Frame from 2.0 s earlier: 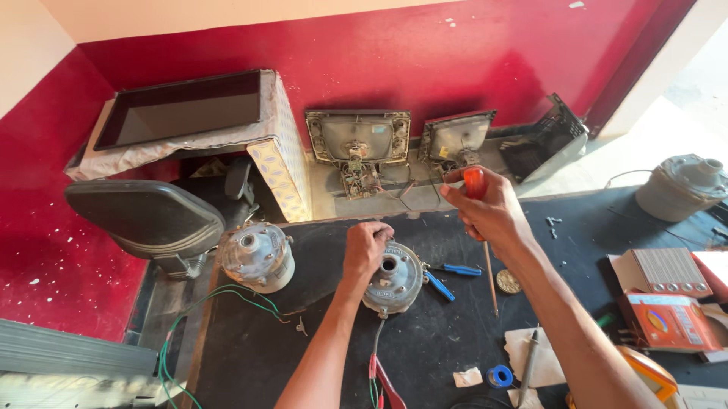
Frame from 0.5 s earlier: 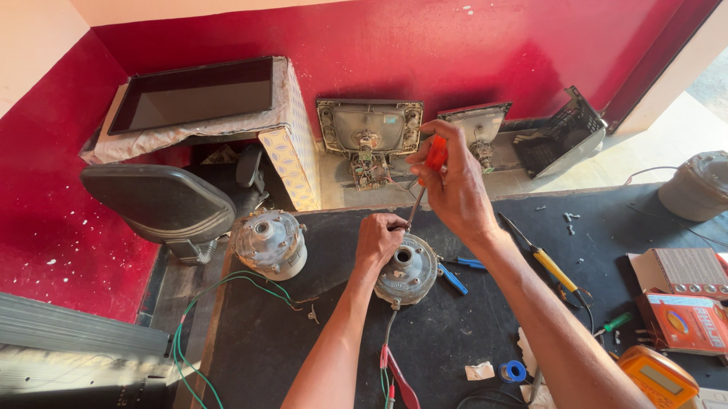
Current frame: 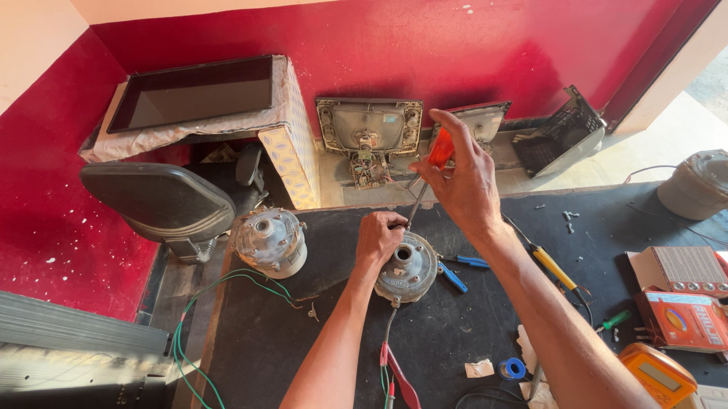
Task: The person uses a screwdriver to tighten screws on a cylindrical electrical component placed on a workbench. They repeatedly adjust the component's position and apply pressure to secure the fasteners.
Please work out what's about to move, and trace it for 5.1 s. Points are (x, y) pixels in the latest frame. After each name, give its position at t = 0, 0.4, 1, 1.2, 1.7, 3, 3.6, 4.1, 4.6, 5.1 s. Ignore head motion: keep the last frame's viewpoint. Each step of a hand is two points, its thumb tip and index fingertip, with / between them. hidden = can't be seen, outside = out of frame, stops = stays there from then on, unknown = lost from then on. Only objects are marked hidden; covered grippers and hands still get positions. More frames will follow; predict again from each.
orange-handled screwdriver: (431, 173) (416, 172) (412, 171) (412, 171) (414, 171) (407, 170) stops
right hand: (414, 164)/(434, 112) (403, 168)/(413, 107) (403, 165)/(403, 111) (402, 165)/(405, 108) (398, 166)/(407, 104) (399, 163)/(400, 102) (390, 168)/(400, 110) (391, 169)/(394, 110) (398, 168)/(404, 105) (395, 171)/(401, 111)

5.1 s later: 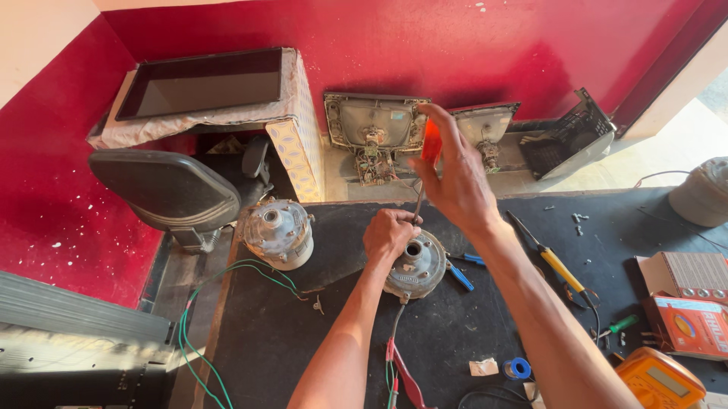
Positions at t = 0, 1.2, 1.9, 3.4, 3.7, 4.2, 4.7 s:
orange-handled screwdriver: (428, 162) (425, 167) (422, 167) (441, 361) (437, 370) stops
small metal screw: hidden hidden hidden hidden (436, 314) (451, 315) (452, 254)
left hand: (417, 229)/(418, 219) (415, 231)/(415, 221) (415, 230)/(415, 221) (375, 321)/(372, 315) (433, 325)/(428, 312) (445, 328)/(452, 306) (447, 278)/(454, 230)
right hand: (412, 164)/(423, 103) (420, 166)/(421, 111) (416, 172)/(416, 121) (435, 339)/(439, 319) (442, 333)/(435, 317) (456, 321)/(447, 307) (459, 252)/(453, 248)

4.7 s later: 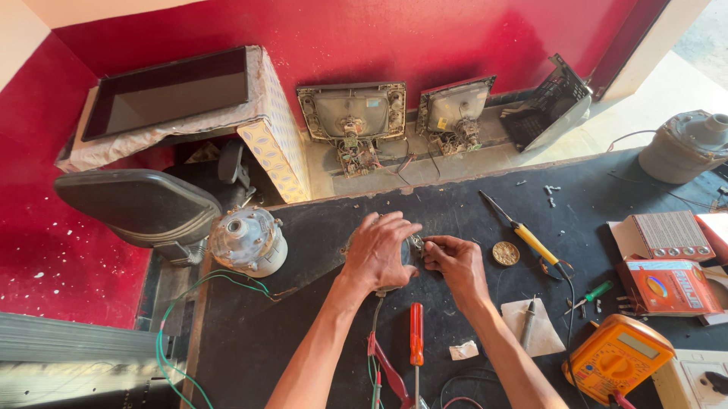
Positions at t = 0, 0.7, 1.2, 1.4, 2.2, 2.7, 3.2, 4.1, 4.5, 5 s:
left hand: (414, 273)/(417, 224) (419, 262)/(416, 233) (418, 259)/(419, 238) (417, 258)/(419, 238) (417, 263)/(419, 222) (415, 258)/(417, 233) (417, 251)/(417, 240) (416, 254)/(416, 239) (418, 263)/(418, 226) (419, 256)/(418, 239)

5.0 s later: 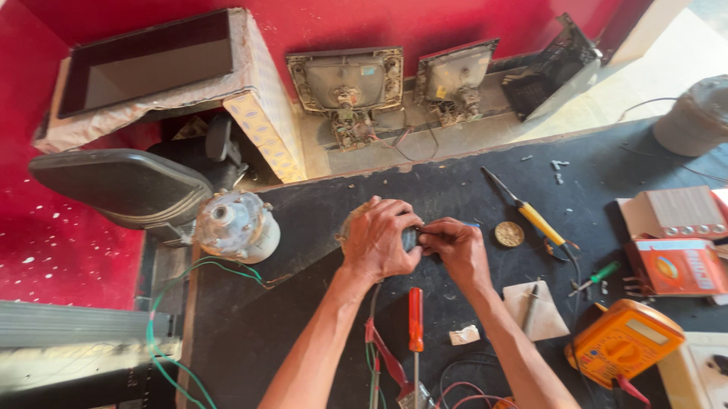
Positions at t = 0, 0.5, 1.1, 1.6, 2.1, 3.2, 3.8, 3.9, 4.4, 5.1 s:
orange-handled screwdriver: (416, 350) (416, 350) (419, 346) (457, 298) (448, 289) (450, 278) (437, 248) (439, 245) (454, 263) (439, 297)
left hand: (418, 246)/(417, 228) (418, 246)/(417, 227) (416, 243)/(416, 230) (416, 243)/(417, 230) (418, 242)/(418, 228) (415, 244)/(416, 208) (414, 247)/(417, 214) (418, 249)/(417, 221) (413, 250)/(410, 203) (409, 260)/(409, 208)
right hand: (421, 239)/(420, 232) (437, 249)/(433, 241) (404, 344)/(430, 301) (462, 283)/(469, 263) (457, 275)/(455, 260) (451, 260)/(445, 244) (422, 233)/(423, 243) (421, 233)/(422, 240) (459, 250)/(446, 240) (451, 267)/(437, 251)

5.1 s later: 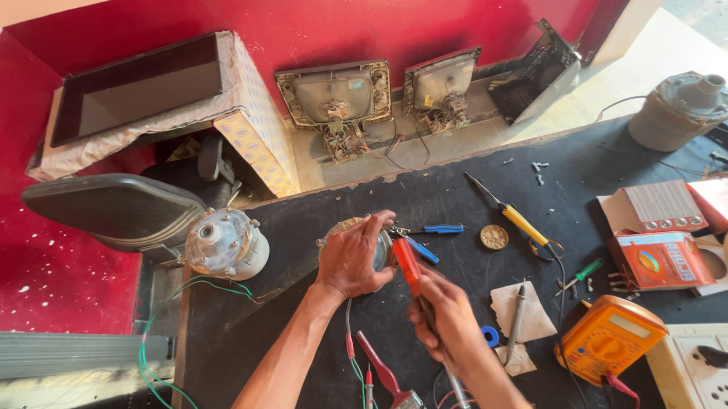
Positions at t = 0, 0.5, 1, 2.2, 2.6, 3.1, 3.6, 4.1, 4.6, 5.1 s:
orange-handled screwdriver: (422, 301) (424, 301) (400, 318) stops
left hand: (393, 266)/(390, 216) (393, 266)/(393, 210) (390, 283)/(397, 245) (386, 275)/(396, 230) (389, 271)/(394, 250) (389, 247)/(391, 249) (396, 235)/(390, 234) (391, 238)/(391, 227) (385, 277)/(381, 226) (385, 272)/(380, 228)
right hand: (433, 271)/(421, 256) (428, 276)/(416, 265) (401, 298)/(408, 284) (400, 268)/(398, 261) (408, 267)/(403, 260) (403, 272)/(400, 264) (400, 270)/(397, 262) stops

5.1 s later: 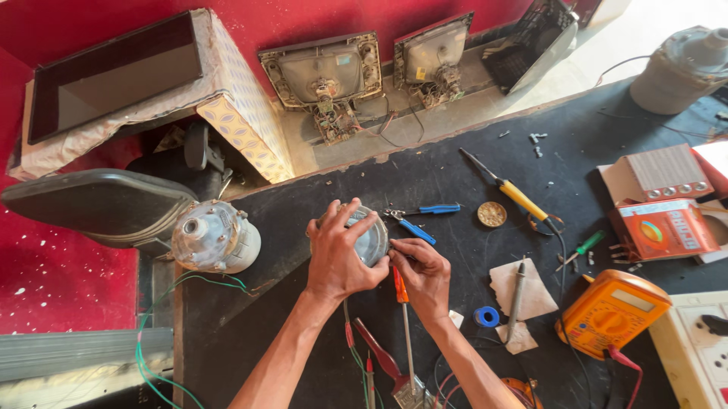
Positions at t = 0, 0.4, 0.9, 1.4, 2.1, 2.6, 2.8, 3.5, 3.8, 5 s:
orange-handled screwdriver: (404, 308) (404, 308) (404, 307) (412, 318) (408, 321) (402, 308) (413, 303) (418, 283) (418, 282) (423, 276)
grey cylindrical motor with grey lead: (353, 242) (358, 241) (350, 251) (355, 248) (355, 251) (358, 245) (362, 240) (363, 238) stops
left hand: (382, 262)/(374, 216) (383, 260)/(377, 211) (385, 256)/(394, 234) (396, 238)/(394, 233) (396, 234)/(392, 231) (397, 228)/(394, 224) (399, 210)/(396, 208) (395, 205)/(393, 204) (405, 206)/(391, 207) (391, 206)/(393, 204)
right hand: (393, 256)/(391, 245) (402, 255)/(398, 236) (400, 325)/(410, 287) (408, 322)/(417, 295) (402, 317)/(409, 293) (398, 306)/(401, 282) (411, 301)/(418, 276) (415, 282)/(415, 257) (418, 278)/(418, 255) (424, 271)/(413, 252)

